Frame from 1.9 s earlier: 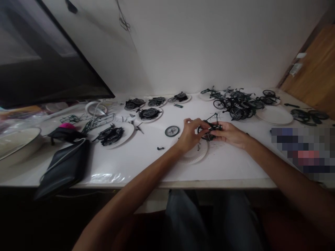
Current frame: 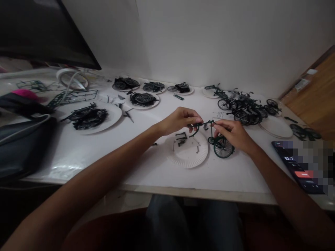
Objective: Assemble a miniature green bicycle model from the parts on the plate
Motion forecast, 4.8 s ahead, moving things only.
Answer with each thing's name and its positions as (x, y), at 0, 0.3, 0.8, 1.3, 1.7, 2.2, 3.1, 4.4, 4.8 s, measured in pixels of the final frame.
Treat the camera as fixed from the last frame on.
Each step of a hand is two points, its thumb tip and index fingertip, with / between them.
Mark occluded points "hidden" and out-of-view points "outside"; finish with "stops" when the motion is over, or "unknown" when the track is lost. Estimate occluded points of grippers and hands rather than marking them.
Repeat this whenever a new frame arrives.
green miniature bicycle frame with rear wheel: (219, 140) (219, 140) (216, 146) (213, 143) (210, 141) (180, 115) (200, 146) (197, 147) (202, 143)
green front fork with fender: (197, 127) (197, 127) (203, 131) (203, 124) (208, 120) (174, 92) (200, 123) stops
left hand: (206, 122)/(204, 125) (205, 121)/(203, 124) (211, 125)/(206, 126) (211, 124)/(208, 122) (212, 115)/(207, 118) (179, 84)/(176, 93) (208, 122)/(202, 128) (210, 128)/(202, 132) (207, 124)/(204, 122)
right hand: (215, 126)/(216, 135) (215, 126)/(216, 135) (210, 131)/(211, 141) (212, 125)/(214, 136) (216, 120)/(211, 132) (187, 140)/(183, 140) (213, 122)/(213, 118) (206, 126)/(210, 125) (209, 123)/(210, 122)

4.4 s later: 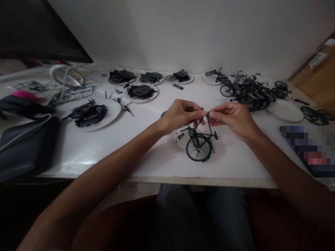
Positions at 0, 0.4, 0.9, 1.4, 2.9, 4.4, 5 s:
green miniature bicycle frame with rear wheel: (200, 137) (205, 132) (209, 137) (215, 136) (218, 139) (221, 138) (225, 134)
green front fork with fender: (199, 113) (201, 113) (203, 116) (206, 116) (206, 118) (210, 118) (213, 116)
black spoked miniature wheel: (164, 115) (164, 115) (164, 115) (170, 116) (200, 119) (206, 116) (209, 114)
left hand: (212, 116)/(204, 121) (209, 111)/(205, 110) (209, 117)/(207, 117) (173, 116)/(171, 110) (202, 114)/(202, 120) (195, 105)/(194, 109) (197, 125)/(200, 129)
right hand: (209, 114)/(212, 113) (212, 110)/(212, 109) (212, 114)/(208, 114) (213, 114)/(210, 117) (207, 122)/(204, 120) (209, 119)/(207, 122) (211, 117)/(211, 119)

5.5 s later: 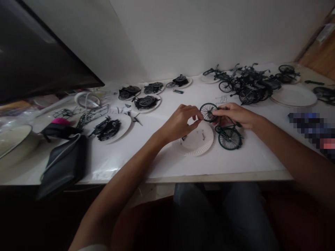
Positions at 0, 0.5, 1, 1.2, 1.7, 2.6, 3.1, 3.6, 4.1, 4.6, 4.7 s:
green miniature bicycle frame with rear wheel: (227, 130) (226, 131) (224, 133) (222, 134) (223, 133) (223, 133) (225, 133) (227, 133) (227, 132) (230, 136) (230, 137)
black spoked miniature wheel: (209, 112) (208, 113) (207, 113) (206, 112) (206, 111) (207, 111) (207, 112) (207, 113) (207, 113) (208, 119) (207, 120)
left hand: (200, 121)/(204, 121) (204, 118)/(203, 117) (209, 121)/(208, 120) (210, 121)/(208, 121) (209, 120)/(205, 120) (207, 121)/(204, 122) (203, 124)/(204, 125) (202, 122)/(203, 125) (202, 122)/(204, 124) (206, 123)/(208, 124) (206, 122)/(207, 121)
right hand: (211, 114)/(211, 116) (210, 114)/(210, 116) (209, 115)/(209, 118) (209, 113)/(209, 117) (209, 112)/(208, 116) (210, 111)/(208, 116) (211, 112)/(209, 115) (211, 112)/(209, 115) (211, 112)/(210, 116) (209, 119)/(210, 123) (209, 122)/(209, 124)

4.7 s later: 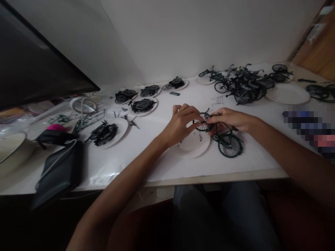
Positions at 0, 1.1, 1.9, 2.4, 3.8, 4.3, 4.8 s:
green miniature bicycle frame with rear wheel: (226, 137) (229, 131) (245, 120) (238, 131) (237, 131) (234, 132) (228, 133)
green front fork with fender: (208, 120) (211, 117) (229, 102) (218, 117) (217, 117) (215, 117) (211, 114)
black spoked miniature wheel: (203, 121) (206, 117) (224, 101) (212, 118) (213, 118) (210, 119) (207, 117)
left hand: (202, 123)/(203, 122) (178, 138)/(183, 141) (202, 128)/(205, 130) (212, 113)/(213, 112) (212, 115)/(213, 116) (212, 116)/(208, 113) (210, 117)/(208, 112)
right hand: (205, 122)/(205, 125) (209, 117)/(212, 119) (228, 102)/(229, 104) (215, 118)/(216, 120) (215, 117)/(217, 119) (212, 120)/(214, 121) (211, 118)/(212, 114)

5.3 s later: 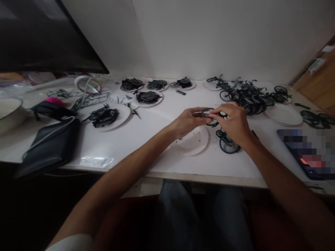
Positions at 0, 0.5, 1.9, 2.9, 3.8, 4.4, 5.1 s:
green miniature bicycle frame with rear wheel: (226, 137) (226, 134) (227, 133) (228, 132) (229, 134) (228, 133) (223, 129)
black spoked miniature wheel: (210, 117) (210, 116) (211, 115) (212, 115) (211, 117) (210, 117) (209, 110)
left hand: (212, 120)/(213, 113) (212, 120)/(213, 111) (214, 122)/(210, 109) (213, 120)/(212, 110) (214, 120)/(213, 111) (213, 122)/(211, 108) (211, 110)/(207, 103)
right hand: (211, 114)/(210, 116) (213, 113)/(212, 113) (214, 111)/(214, 111) (214, 111)/(213, 111) (214, 112)/(215, 114) (213, 113)/(214, 115) (211, 117)/(207, 107)

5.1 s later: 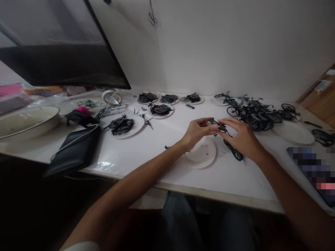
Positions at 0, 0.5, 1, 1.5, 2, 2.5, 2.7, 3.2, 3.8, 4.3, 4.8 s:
green miniature bicycle frame with rear wheel: (231, 144) (225, 148) (228, 148) (224, 147) (220, 148) (211, 148) (212, 149) (211, 150) (212, 153) stops
green front fork with fender: (221, 127) (225, 125) (222, 130) (222, 128) (223, 128) (222, 130) (222, 130) (221, 132) (220, 133) (219, 135) (220, 136)
black spoked miniature wheel: (217, 125) (226, 121) (223, 126) (223, 124) (224, 125) (224, 127) (223, 127) (222, 129) (221, 130) (220, 132) (221, 133)
left hand: (219, 126)/(216, 119) (222, 128)/(217, 116) (219, 130)/(219, 128) (221, 129)/(222, 124) (220, 129)/(224, 126) (220, 129)/(223, 127) (220, 129)/(223, 128) (219, 130)/(223, 130) (218, 131)/(222, 131) (217, 131)/(220, 131) (218, 133)/(219, 134)
right hand: (219, 132)/(216, 123) (226, 125)/(225, 121) (222, 125)/(221, 128) (224, 125)/(221, 126) (228, 123)/(222, 128) (226, 124)/(222, 128) (226, 124)/(221, 128) (225, 126)/(220, 130) (224, 127)/(219, 130) (222, 129)/(219, 130) (222, 131)/(219, 131)

